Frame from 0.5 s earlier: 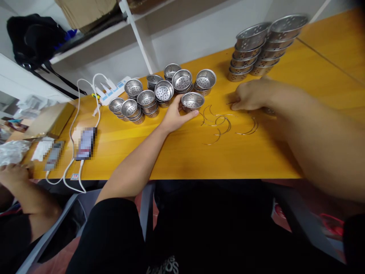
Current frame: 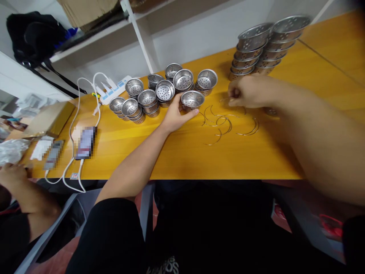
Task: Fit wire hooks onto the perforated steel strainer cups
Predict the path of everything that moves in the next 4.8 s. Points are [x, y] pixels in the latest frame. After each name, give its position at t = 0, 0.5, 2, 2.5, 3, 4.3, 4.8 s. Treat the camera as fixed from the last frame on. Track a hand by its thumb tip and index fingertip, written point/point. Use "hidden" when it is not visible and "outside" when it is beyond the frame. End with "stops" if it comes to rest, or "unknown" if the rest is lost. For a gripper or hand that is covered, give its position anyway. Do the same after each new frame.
curved wire hook: [233, 99] [217, 91] [205, 88] [201, 95] [198, 96] [195, 105] [194, 98]
left hand: [198, 112]/[189, 94] [200, 115]/[189, 94] [201, 113]/[190, 92] [207, 115]/[195, 90] [208, 116]/[195, 94] [204, 116]/[195, 98] [202, 112]/[192, 94]
right hand: [230, 101]/[228, 99] [221, 93]/[216, 93] [201, 90]/[204, 93] [196, 98]/[199, 100] [197, 103]/[198, 100] [191, 110]/[199, 104] [197, 106]/[194, 95]

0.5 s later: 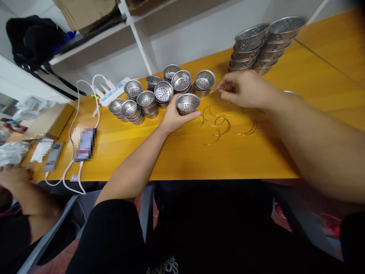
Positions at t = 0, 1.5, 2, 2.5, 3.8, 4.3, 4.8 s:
curved wire hook: [215, 91] [203, 89] [199, 96] [196, 97] [193, 106] [192, 99] [192, 102]
left hand: [198, 116]/[187, 95] [200, 113]/[188, 93] [206, 115]/[194, 91] [206, 116]/[194, 95] [203, 116]/[194, 99] [201, 113]/[191, 95] [200, 112]/[190, 94]
right hand: [219, 93]/[214, 93] [199, 91]/[202, 93] [195, 99]/[198, 101] [196, 104]/[197, 101] [190, 111]/[197, 105] [195, 106]/[192, 96] [199, 109]/[194, 107]

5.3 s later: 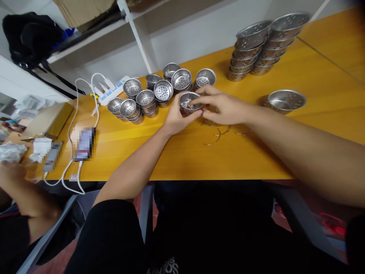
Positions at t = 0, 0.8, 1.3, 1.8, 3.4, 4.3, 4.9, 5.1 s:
perforated steel strainer cup: [190, 103] [200, 82] [188, 102] [181, 106] [173, 100] stops
perforated steel strainer cup: [286, 101] [286, 101] [286, 101] [286, 101] hidden [195, 118] [191, 101] [191, 103]
curved wire hook: [190, 103] [199, 87] hidden hidden hidden hidden hidden hidden
left hand: [201, 112]/[191, 94] [207, 124]/[200, 120] [209, 130]/[208, 129] [207, 128]/[207, 127] [203, 119]/[199, 118] [195, 111]/[197, 102] [199, 110]/[192, 98] [202, 114]/[192, 98]
right hand: [198, 116]/[185, 108] [204, 94]/[205, 89] [193, 106]/[190, 106] [197, 107]/[188, 108] unknown

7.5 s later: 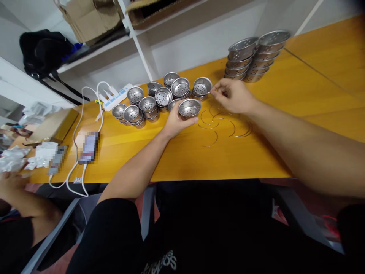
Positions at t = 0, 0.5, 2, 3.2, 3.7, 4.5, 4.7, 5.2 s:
curved wire hook: [209, 95] [207, 95] [198, 105] [195, 110] [192, 114] [191, 106] stops
left hand: [200, 123]/[189, 102] [198, 122]/[187, 102] [202, 122]/[194, 105] [203, 118]/[195, 106] [204, 120]/[193, 105] [199, 116]/[188, 101] [198, 117]/[188, 100] [200, 114]/[188, 96]
right hand: [203, 95]/[212, 96] [202, 98]/[209, 98] [190, 106]/[201, 106] [193, 112]/[198, 111] [192, 118]/[201, 112] [199, 115]/[196, 112] [199, 120]/[192, 115] [195, 117]/[196, 111]

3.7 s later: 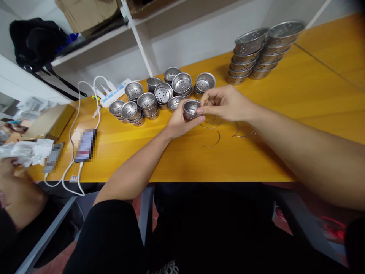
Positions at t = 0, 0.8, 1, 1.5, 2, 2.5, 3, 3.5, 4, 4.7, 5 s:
perforated steel strainer cup: [175, 103] [175, 103] [175, 103] [175, 103] [179, 104] [187, 110] [189, 112] hidden hidden hidden hidden
perforated steel strainer cup: [192, 110] [190, 107] [190, 107] [191, 104] [200, 89] [195, 95] [189, 103] [184, 102] [180, 102] stops
curved wire hook: [194, 112] [193, 104] [191, 105] [192, 103] [200, 92] hidden hidden hidden hidden hidden hidden
left hand: [205, 119]/[195, 102] [200, 115]/[189, 98] [200, 115]/[189, 97] [202, 112]/[189, 93] [187, 115]/[183, 107] [190, 116]/[183, 99] [190, 115]/[183, 94] [204, 119]/[209, 115] [201, 126]/[202, 122] [204, 131]/[206, 127] [205, 130]/[206, 127]
right hand: [194, 117]/[202, 110] [200, 113]/[197, 109] [200, 118]/[193, 113] [196, 115]/[197, 109] [200, 99]/[205, 95] [196, 107]/[197, 102] [193, 113]/[191, 109] [193, 117]/[191, 103] [202, 106]/[201, 105] [233, 80]/[234, 68] [242, 65]/[257, 28]

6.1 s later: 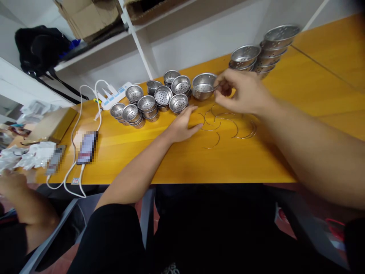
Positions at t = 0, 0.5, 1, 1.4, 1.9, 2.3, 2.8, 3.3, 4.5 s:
perforated steel strainer cup: [179, 104] [179, 104] [172, 99] [167, 99] stops
perforated steel strainer cup: [204, 86] [200, 105] [194, 107] [192, 106] [189, 104] [188, 106] [188, 107] [188, 108] [189, 111]
curved wire hook: hidden hidden hidden hidden hidden [220, 116] [218, 116] [213, 102] [206, 91]
left hand: [201, 125]/[198, 108] [205, 123]/[198, 100] [202, 118]/[192, 104] [199, 117]/[189, 104] [196, 114]/[185, 96] [196, 114]/[184, 99] [197, 116]/[185, 98] [197, 118]/[186, 99] [200, 121]/[189, 102]
right hand: [210, 97]/[213, 89] [210, 111]/[211, 105] [201, 115]/[203, 111] [199, 114]/[198, 111] [216, 117]/[217, 113] [224, 119]/[225, 117] [220, 120]/[224, 116] [206, 101]/[212, 99] [201, 97]/[207, 94]

